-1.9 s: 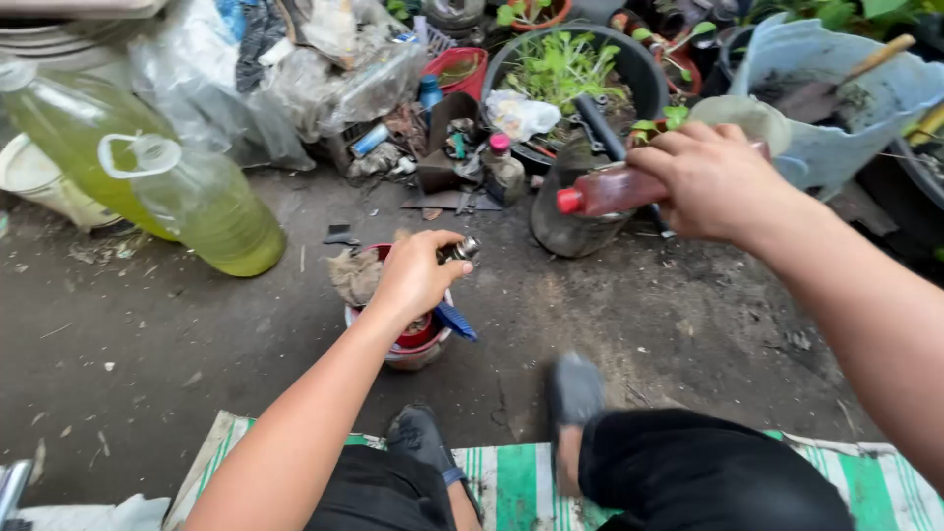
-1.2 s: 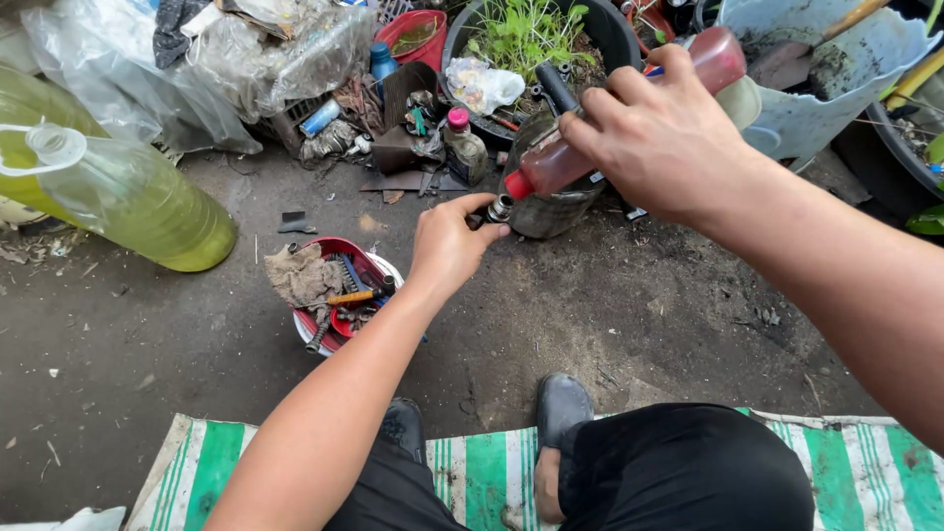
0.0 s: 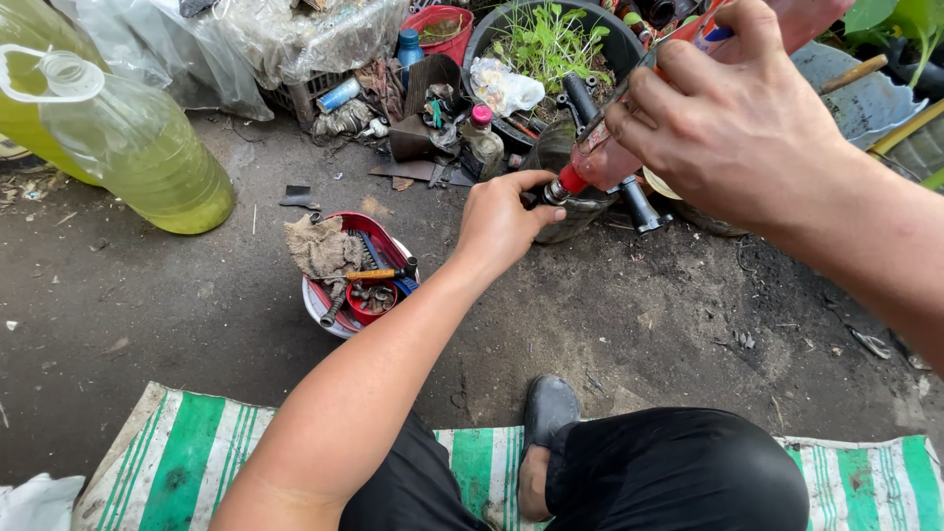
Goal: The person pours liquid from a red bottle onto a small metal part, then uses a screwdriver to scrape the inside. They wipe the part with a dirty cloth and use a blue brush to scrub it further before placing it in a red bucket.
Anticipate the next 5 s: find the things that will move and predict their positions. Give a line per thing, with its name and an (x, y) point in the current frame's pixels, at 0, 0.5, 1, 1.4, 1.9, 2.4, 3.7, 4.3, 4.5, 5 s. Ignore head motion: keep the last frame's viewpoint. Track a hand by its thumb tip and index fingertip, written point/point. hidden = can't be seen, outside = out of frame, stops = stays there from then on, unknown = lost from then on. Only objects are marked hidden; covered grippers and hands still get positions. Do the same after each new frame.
red plastic oil bottle: (690, 71) (683, 49) (673, 36) (672, 33) (730, 60) (668, 59) (679, 62) (680, 60) (680, 61) (693, 66)
left hand: (564, 211)/(554, 178) (571, 208)/(562, 171) (572, 196)/(560, 158) (571, 198)/(560, 159) (546, 204)/(544, 169) (561, 206)/(551, 169) (550, 206)/(544, 172) (551, 208)/(543, 173) stops
right hand: (654, 110)/(632, 102) (623, 100)/(622, 96) (617, 85)/(622, 90) (613, 94)/(614, 93) (701, 87)/(668, 72) (625, 104)/(606, 82) (632, 113)/(605, 94) (627, 101)/(619, 97) (623, 105)/(609, 96) (630, 101)/(633, 103)

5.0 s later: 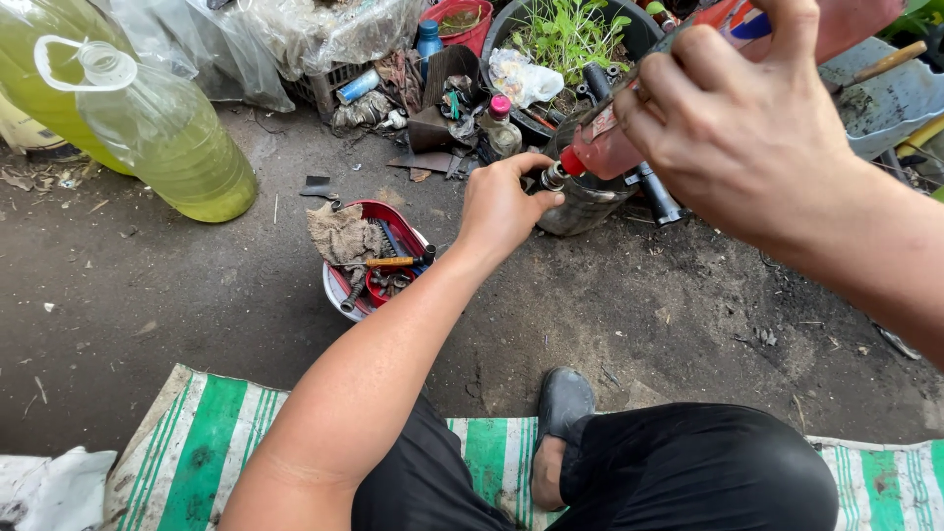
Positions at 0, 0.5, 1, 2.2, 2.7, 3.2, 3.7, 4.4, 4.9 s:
red plastic oil bottle: (715, 52) (736, 160) (711, 207) (692, 204) (684, 211) (668, 222) (603, 252) (609, 221) (586, 155)
small cylindrical metal part: (547, 177) (536, 173) (532, 140) (539, 223) (553, 265) (543, 260) (332, 155) (342, 166) (337, 167)
left hand: (565, 197)/(553, 164) (546, 193)/(534, 169) (518, 161)/(526, 144) (545, 240)/(555, 211) (555, 272)/(569, 254) (531, 258)/(558, 245) (350, 175)/(336, 143) (358, 186)/(343, 148) (355, 184)/(339, 147)
right hand: (649, 88)/(652, 90) (729, 182)/(732, 118) (708, 242)/(711, 191) (682, 240)/(686, 194) (685, 244)/(679, 210) (673, 255)/(671, 223) (599, 267)/(608, 234) (594, 216)/(610, 196) (585, 147)/(593, 137)

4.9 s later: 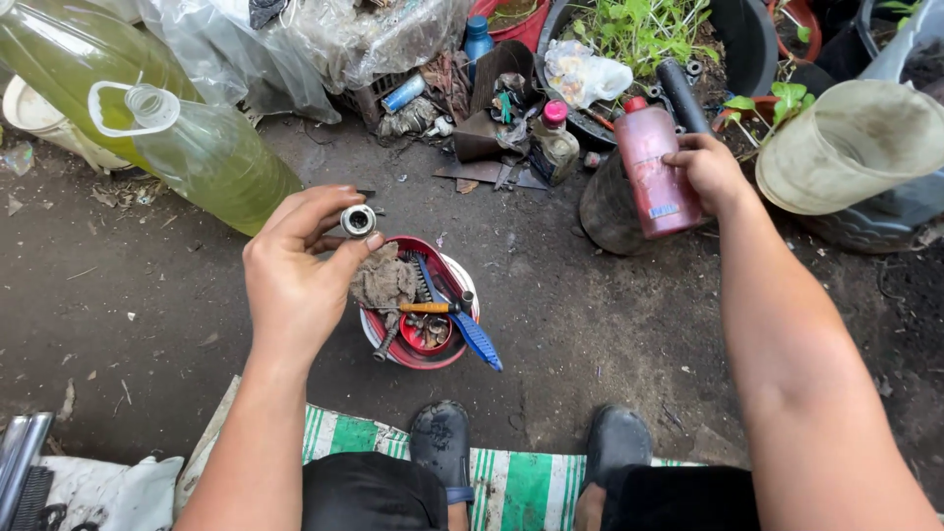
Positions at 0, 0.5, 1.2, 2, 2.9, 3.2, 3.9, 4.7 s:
small cylindrical metal part: (357, 221) (362, 220) (364, 224) (379, 222) (314, 214) (306, 228) (309, 227) (323, 222)
orange-handled screwdriver: (425, 307) (425, 307) (425, 307) (425, 307) (425, 307) (425, 307) (425, 307) (455, 276)
black metal fork tube: (690, 118) (690, 118) (710, 153) (685, 156) (676, 171) stops
left hand: (378, 237)/(359, 200) (385, 237)/(361, 200) (385, 242)/(363, 204) (397, 241)/(386, 204) (337, 226)/(312, 196) (332, 225)/(299, 205) (332, 241)/(307, 213) (343, 239)/(322, 207)
right hand: (653, 157)/(664, 142) (645, 150)/(670, 140) (710, 185)/(734, 171) (697, 165)/(714, 160) (371, 274)/(376, 251) (367, 267)/(367, 246) (432, 268)/(441, 253) (478, 284)/(479, 281)

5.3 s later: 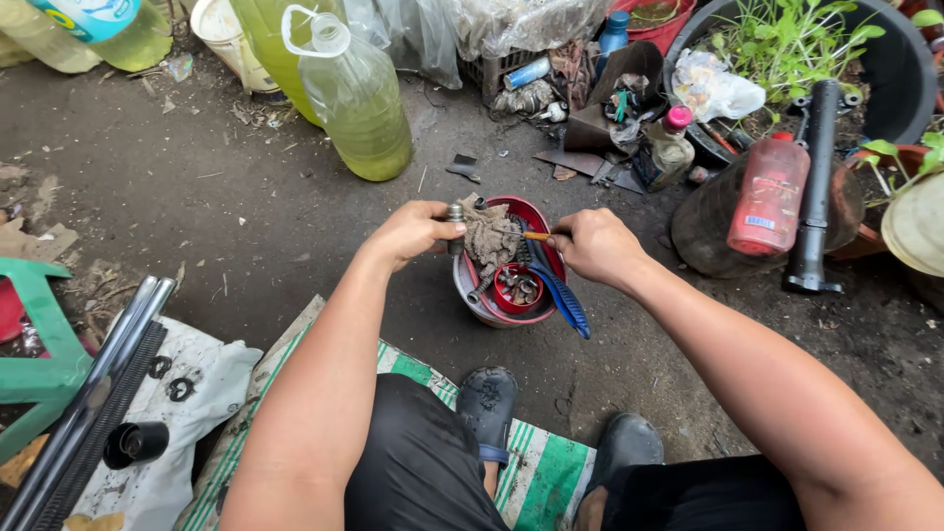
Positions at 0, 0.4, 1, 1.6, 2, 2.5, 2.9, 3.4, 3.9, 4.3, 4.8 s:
small cylindrical metal part: (456, 226) (465, 232) (458, 230) (485, 245) (487, 242) (478, 224) (508, 188) (559, 202) (569, 211) stops
orange-handled screwdriver: (537, 236) (516, 229) (511, 236) (524, 226) (530, 224) (563, 183) (679, 211) (667, 261) (666, 267) (645, 271) (652, 270)
left hand: (468, 231)/(465, 220) (475, 250)/(470, 228) (467, 248)/(464, 230) (482, 262)/(483, 242) (477, 257)/(478, 242) (484, 246)/(478, 219) (509, 191)/(519, 173) (569, 215)/(575, 190) (580, 214)/(587, 196) (583, 216)/(593, 202) (591, 215)/(590, 196)
right hand: (554, 237)/(554, 241) (529, 239)/(527, 241) (527, 238)/(526, 242) (541, 232)/(543, 233) (553, 233)/(557, 229) (577, 196)/(583, 186) (696, 226)/(693, 200) (690, 323)/(683, 289) (695, 327)/(670, 294) (666, 335)/(647, 298) (678, 338)/(652, 300)

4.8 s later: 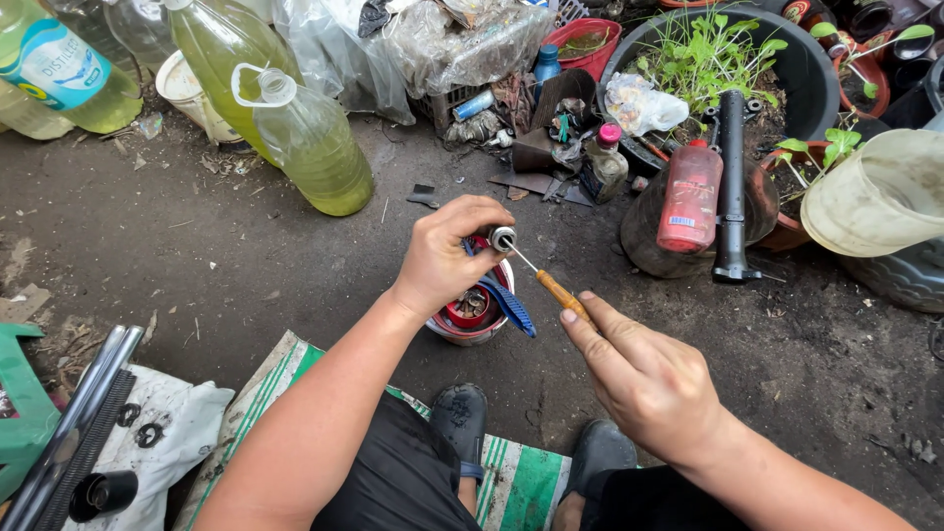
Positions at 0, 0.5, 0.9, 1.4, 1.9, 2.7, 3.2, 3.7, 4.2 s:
small cylindrical metal part: (500, 239) (493, 236) (489, 236) (483, 233) (495, 239) (499, 245) (507, 244) (514, 245) (539, 234)
orange-handled screwdriver: (555, 288) (543, 286) (543, 286) (556, 274) (556, 271) (555, 275) (567, 274) (571, 271) (623, 274)
left hand: (516, 241)/(512, 224) (498, 232)/(499, 220) (494, 232)/(497, 220) (476, 232)/(492, 219) (484, 239)/(506, 224) (485, 238)/(512, 231) (492, 242)/(520, 231) (506, 229)/(528, 230) (529, 223)/(554, 218)
right hand: (595, 349)/(568, 315) (573, 343)/(563, 309) (583, 337)/(553, 309) (598, 313)/(578, 286) (595, 300)/(571, 280) (591, 302)/(572, 284) (610, 294)/(581, 285) (613, 294)/(586, 282) (655, 293)/(644, 270)

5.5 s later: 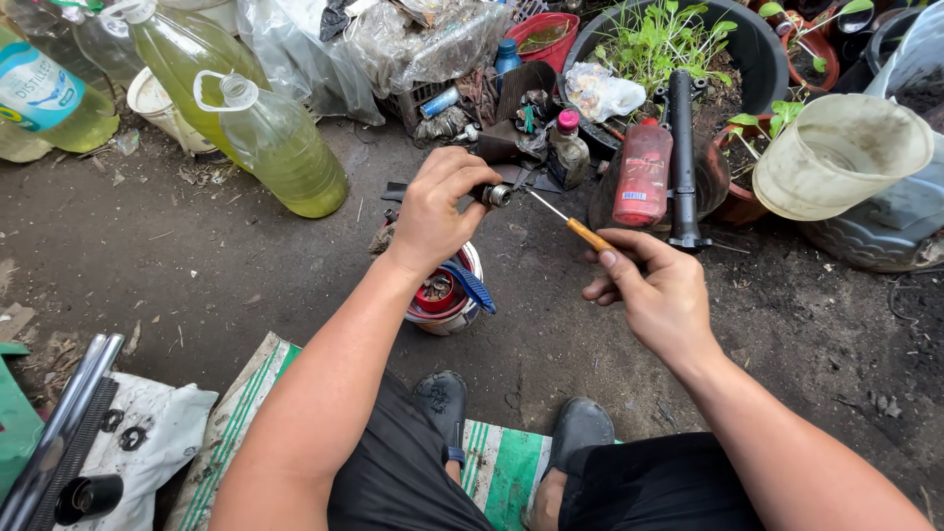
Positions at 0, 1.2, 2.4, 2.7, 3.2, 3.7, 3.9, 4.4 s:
small cylindrical metal part: (493, 195) (379, 197) (351, 211) (322, 185) (248, 169) (344, 198) (374, 198) (468, 198)
orange-handled screwdriver: (586, 235) (555, 251) (489, 240) (467, 239) (440, 244) (412, 238) (394, 233) hidden
dirty brown cloth: (383, 236) (383, 236) (367, 211) (325, 194) (231, 184) (362, 208) (387, 223) (516, 240)
left hand: (492, 194)/(497, 179) (383, 218)/(376, 196) (361, 228)/(363, 196) (333, 202)/(336, 166) (263, 192)/(259, 145) (343, 218)/(356, 176) (383, 221)/(393, 183) (479, 227)/(489, 185)
right hand: (606, 254)/(598, 236) (576, 264)/(566, 243) (509, 245)/(502, 235) (486, 245)/(481, 238) (464, 250)/(454, 240) (420, 238)/(414, 151) (444, 201)/(432, 184) (571, 161)/(580, 161)

